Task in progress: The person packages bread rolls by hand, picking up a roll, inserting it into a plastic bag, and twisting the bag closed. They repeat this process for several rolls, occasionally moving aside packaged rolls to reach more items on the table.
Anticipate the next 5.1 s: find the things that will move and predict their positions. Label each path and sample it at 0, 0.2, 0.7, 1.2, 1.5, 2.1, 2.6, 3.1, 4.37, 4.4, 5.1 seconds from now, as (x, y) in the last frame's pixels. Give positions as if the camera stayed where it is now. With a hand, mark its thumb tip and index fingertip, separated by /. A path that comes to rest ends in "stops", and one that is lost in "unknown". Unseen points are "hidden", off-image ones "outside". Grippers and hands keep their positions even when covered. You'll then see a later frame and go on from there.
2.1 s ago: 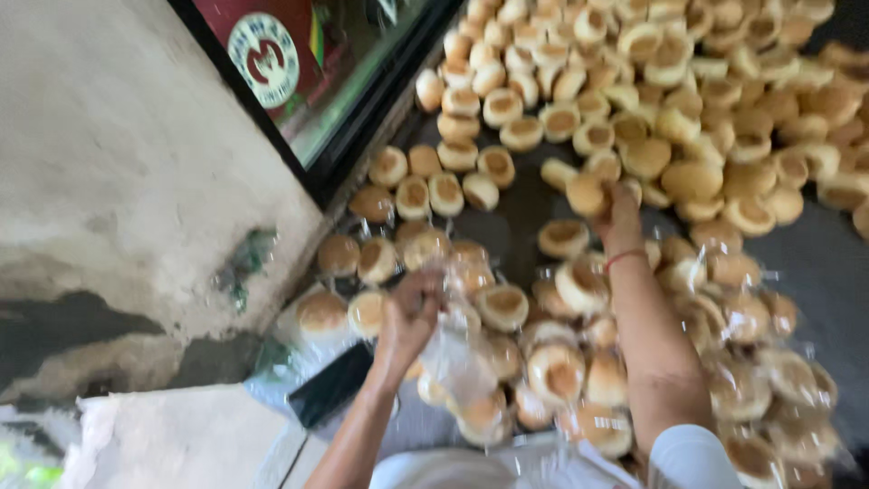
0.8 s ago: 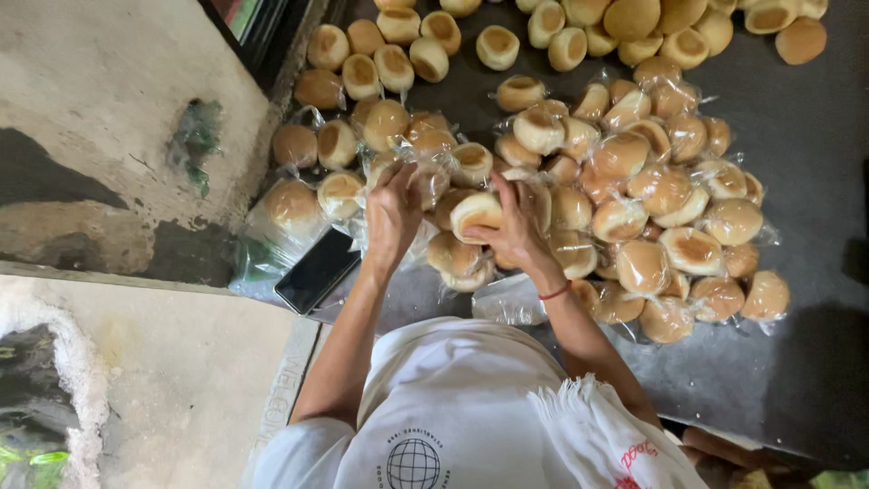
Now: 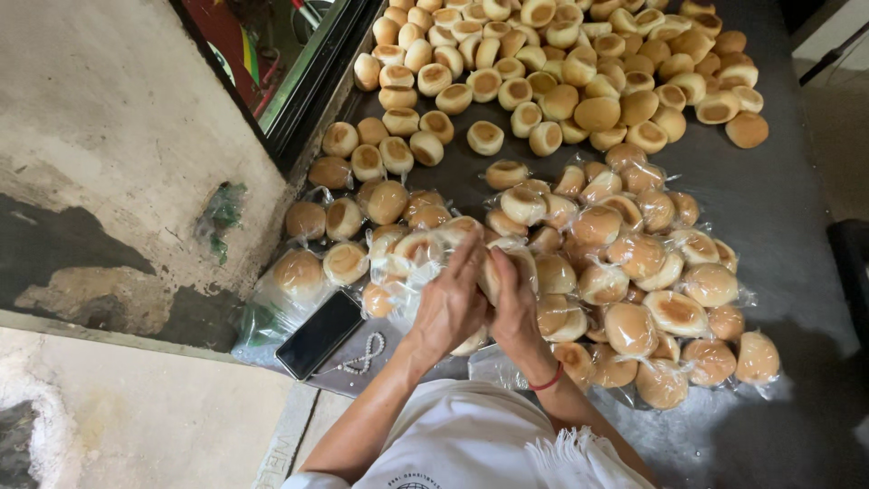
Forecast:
round bread roll: (490, 272) (478, 279) (465, 325) (480, 304) (482, 303) (484, 301) (487, 299) (554, 176) stops
bunch of clear plastic bags: (414, 278) (449, 332) (452, 332) (456, 331) (458, 331) (458, 345) (453, 335) (470, 315) (445, 232) (448, 226) (425, 184)
clear plastic bag: (486, 265) (476, 282) (468, 314) (480, 295) (472, 295) (486, 295) (488, 291) (554, 176) stops
clear plastic bag: hidden hidden hidden hidden hidden hidden hidden (482, 278) (471, 204) (461, 204) (424, 158)
left hand: (470, 286)/(474, 236) (465, 290)/(467, 241) (467, 292)/(474, 263) (465, 274)/(462, 274) (470, 279)/(474, 281) (476, 290)/(481, 286) (468, 268)/(467, 259) (471, 260)/(468, 252) (430, 190)/(422, 195) (434, 184)/(426, 189) (411, 180)/(423, 169)
right hand: (483, 281)/(503, 248) (485, 317)/(489, 261) (513, 300)/(509, 299) (511, 292)/(511, 288) (485, 303)/(476, 294) (492, 306)/(494, 290) (519, 274)/(515, 279) (496, 272)/(492, 274) (514, 180)/(515, 171) (503, 178)/(500, 171) (478, 172)/(482, 139)

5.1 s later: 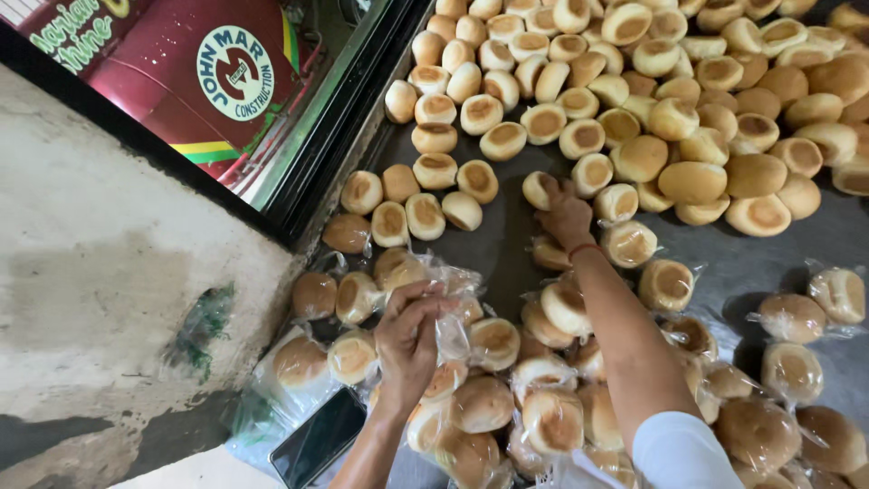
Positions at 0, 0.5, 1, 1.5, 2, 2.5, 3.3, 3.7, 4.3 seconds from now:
round bread roll: (540, 190) (526, 297) (519, 385) (500, 444) (561, 370) hidden hidden hidden (697, 406)
bunch of clear plastic bags: (448, 326) (512, 391) (411, 375) outside outside (477, 487) outside outside (504, 447)
clear plastic bag: (451, 288) (509, 343) (516, 358) (502, 411) (560, 353) (507, 413) (524, 411) (523, 418) (696, 402)
left hand: (432, 315)/(447, 308) (514, 350)/(502, 291) (486, 400)/(518, 362) (482, 450)/(528, 445) (511, 447)/(515, 440) (500, 411)/(503, 424) (512, 430)/(505, 416) (520, 426)/(526, 417) (512, 364)/(514, 362)
right hand: (535, 223)/(544, 182) (555, 301)/(537, 278) (520, 386)/(540, 335) (536, 417)/(540, 402) (578, 443)/(579, 426) (525, 457)/(517, 451) (536, 425)/(533, 419) (536, 451)/(538, 445) (761, 421)/(756, 421)

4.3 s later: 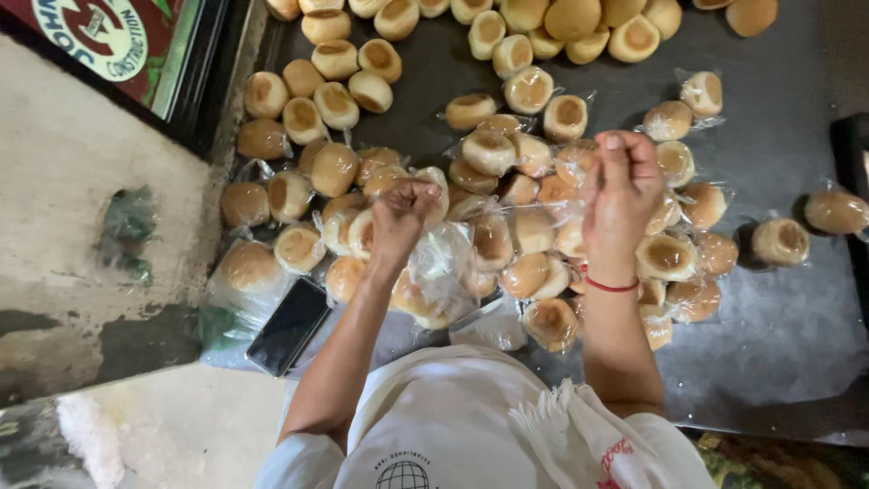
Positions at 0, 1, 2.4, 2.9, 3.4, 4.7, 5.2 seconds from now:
round bread roll: (512, 56) (512, 56) (504, 63) (450, 141) (439, 213) (448, 244) (461, 283)
bunch of clear plastic bags: (441, 265) (420, 242) (385, 235) (426, 235) (395, 312) (316, 252) (387, 346)
clear plastic bag: hidden (423, 222) (398, 218) (457, 202) (451, 210) (451, 231) (463, 270)
left hand: (432, 191)/(434, 192) (400, 187)/(398, 186) (363, 203)/(362, 183) (428, 175)/(407, 121) (403, 244)/(400, 187) (401, 225)/(396, 220) (441, 278)/(440, 268)
right hand: (614, 142)/(611, 144) (444, 208)/(449, 205) (474, 77)/(501, 32) (450, 158)/(465, 101) (434, 237)/(425, 208) (459, 229)/(462, 226) (444, 243)/(436, 241)

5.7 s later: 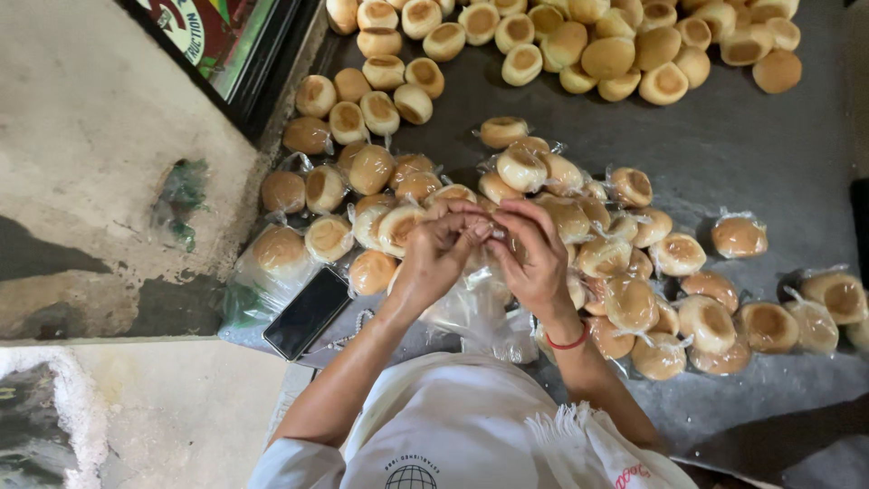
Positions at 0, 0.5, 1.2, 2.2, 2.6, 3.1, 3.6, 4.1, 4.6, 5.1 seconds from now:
round bread roll: (526, 249) (558, 212) (667, 165) (667, 165) (667, 165) (667, 165) (667, 165) hidden hidden hidden
round bread roll: (521, 64) (521, 64) (521, 64) (521, 64) (523, 89) (502, 96) (473, 189) (446, 234) (438, 234) (444, 181)
bunch of clear plastic bags: (468, 302) (457, 263) (477, 245) (476, 260) (441, 202) (440, 179) (374, 212) (396, 296) (341, 198) (419, 289)
clear plastic bag: (489, 242) (558, 210) (667, 164) (667, 164) (667, 164) (667, 164) (667, 164) hidden hidden hidden
clear plastic bag: hidden hidden (479, 213) (480, 207) (419, 167) (441, 143) (473, 194) (451, 231) (447, 221) (446, 182)
left hand: (488, 232)/(498, 231) (463, 186)/(462, 187) (484, 201)/(470, 178) (473, 202)/(474, 205) (416, 178)/(412, 174) (445, 152)/(424, 121) (449, 207)/(450, 147) (433, 253)/(449, 224) (420, 203)/(421, 195) (446, 206)/(458, 206)
right hand: (497, 244)/(503, 222) (571, 202)/(580, 193) (501, 213)/(495, 210) (495, 186)/(501, 179) (493, 120)/(511, 69) (521, 89)/(514, 68) (470, 214)/(467, 155) (460, 232)/(456, 213) (487, 204)/(481, 211) (461, 241)/(460, 234)

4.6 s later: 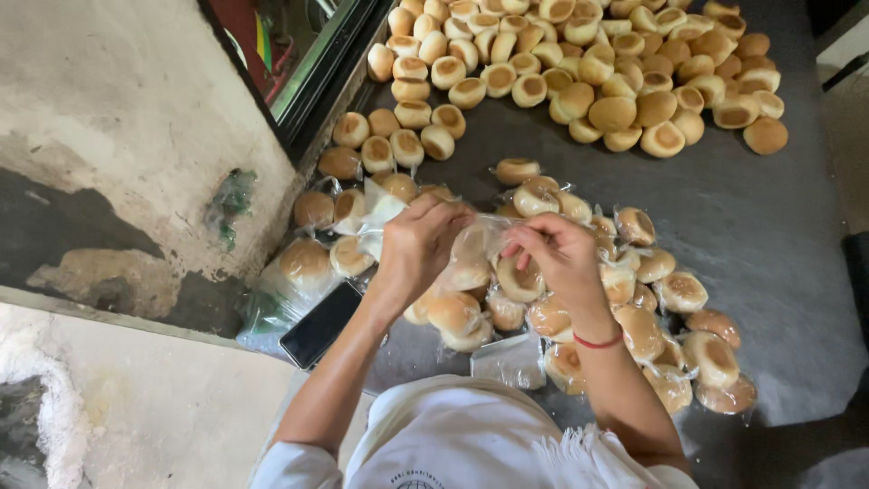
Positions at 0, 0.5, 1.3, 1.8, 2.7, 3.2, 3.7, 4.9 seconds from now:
round bread roll: (468, 258) (474, 210) (526, 230) (555, 241) (533, 212) stops
round bread roll: (611, 113) (611, 113) (611, 113) (611, 113) (611, 113) (611, 113) (611, 113) (513, 186)
bunch of clear plastic bags: (384, 217) (448, 310) (496, 327) (458, 311) (471, 305) (465, 293) (482, 307) (481, 252)
clear plastic bag: (472, 249) (472, 213) (493, 255) (554, 242) (533, 212) stops
clear plastic bag: hidden hidden hidden hidden (498, 262) (499, 253) (494, 265) (492, 221)
left hand: (457, 226)/(458, 219) (479, 232)/(489, 233) (503, 253)/(508, 249) (476, 253)/(465, 230) (476, 264)/(463, 233) (501, 240)/(499, 228) (497, 242)/(496, 249) (502, 210)/(496, 168)
right hand: (518, 232)/(511, 238) (492, 265)/(492, 258) (513, 258)/(509, 243) (577, 250)/(583, 238) (520, 251)/(510, 257) (518, 257)/(512, 259) (500, 248)/(516, 234) (523, 198)/(522, 160)

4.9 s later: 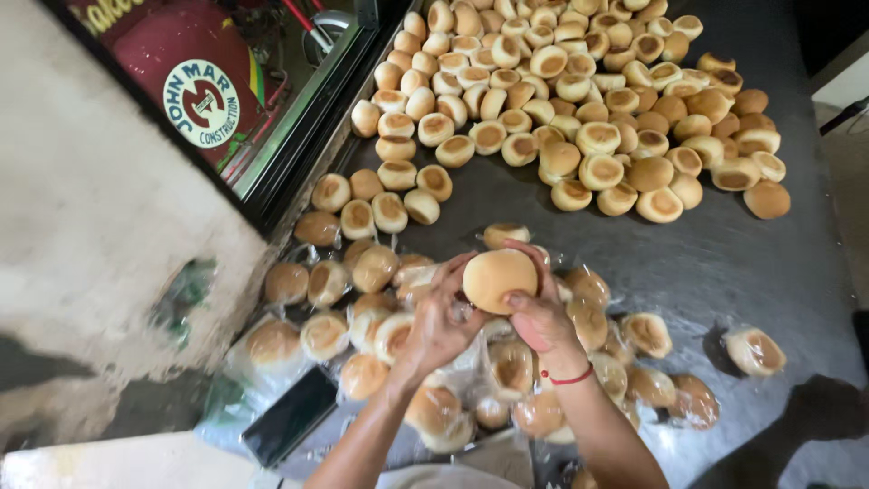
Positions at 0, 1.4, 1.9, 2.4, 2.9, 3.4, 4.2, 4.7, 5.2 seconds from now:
round bread roll: (500, 280) (471, 370) (509, 349) (543, 331) (571, 315) (646, 277) stops
bunch of clear plastic bags: (462, 360) (431, 432) (459, 449) (490, 455) (480, 415) (469, 395) (469, 376) (470, 372) (457, 326)
clear plastic bag: (475, 319) (470, 352) (450, 356) (475, 345) (572, 313) (647, 276) stops
clear plastic bag: hidden hidden hidden hidden hidden (488, 338) (492, 290) (494, 293) (466, 256)
left hand: (486, 308)/(479, 263) (454, 352)/(455, 346) (492, 386)/(494, 383) (487, 357)/(494, 357) (479, 354)/(469, 309) (480, 328)/(474, 309) (463, 276)/(475, 282) (470, 276)/(476, 280) (442, 263)/(437, 257)
right hand: (509, 299)/(511, 245) (507, 358)/(506, 356) (501, 365)/(499, 360) (501, 369)/(504, 353) (603, 340)/(612, 332) (513, 334)/(516, 333) (519, 266)/(524, 257) (509, 263)/(514, 252) (520, 210)/(535, 199)

